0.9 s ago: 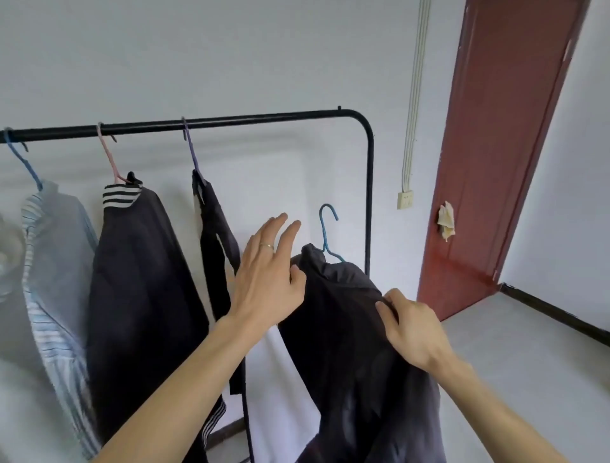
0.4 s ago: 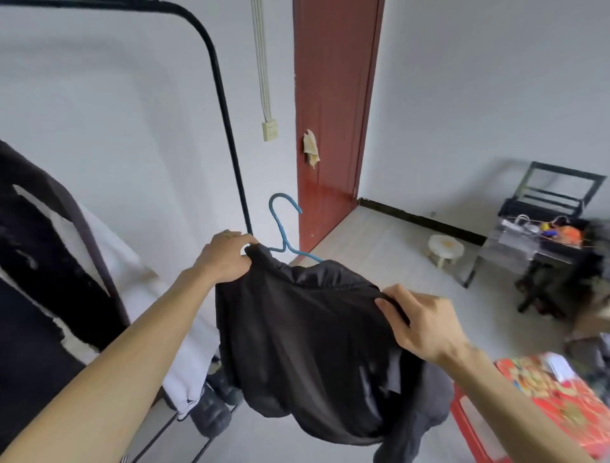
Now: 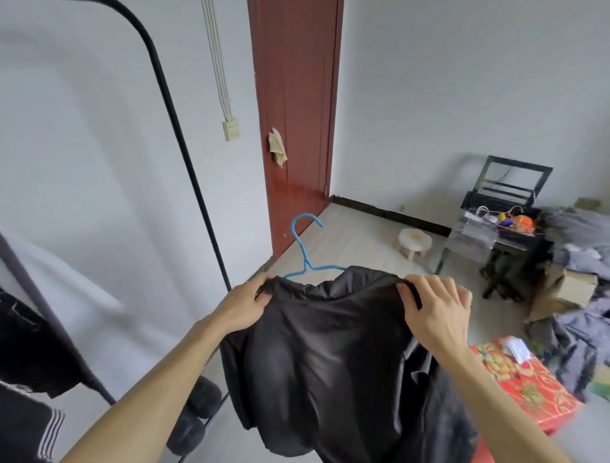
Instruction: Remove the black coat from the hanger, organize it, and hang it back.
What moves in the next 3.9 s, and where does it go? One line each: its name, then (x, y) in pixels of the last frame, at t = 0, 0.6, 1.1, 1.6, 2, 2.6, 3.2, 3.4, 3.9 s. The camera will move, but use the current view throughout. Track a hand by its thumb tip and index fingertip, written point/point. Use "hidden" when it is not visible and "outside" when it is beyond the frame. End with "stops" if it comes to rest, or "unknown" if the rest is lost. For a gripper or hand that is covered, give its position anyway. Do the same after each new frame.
black coat: (338, 363) (346, 389) (363, 369) (330, 329) (282, 279) (124, 190) (53, 197) (55, 204) (42, 224)
blue clothes hanger: (307, 263) (386, 280) (348, 278) (335, 226) (244, 161) (11, 37) outside outside outside
left hand: (270, 290)/(276, 288) (355, 333)/(350, 332) (311, 279)/(313, 240) (308, 232)/(301, 238) (173, 186)/(167, 148) outside outside outside outside
right hand: (408, 285)/(410, 283) (363, 303)/(368, 309) (350, 298)/(354, 298) (361, 251)/(375, 261) (281, 177)/(285, 176) (60, 74)/(80, 91) outside outside (15, 150)/outside

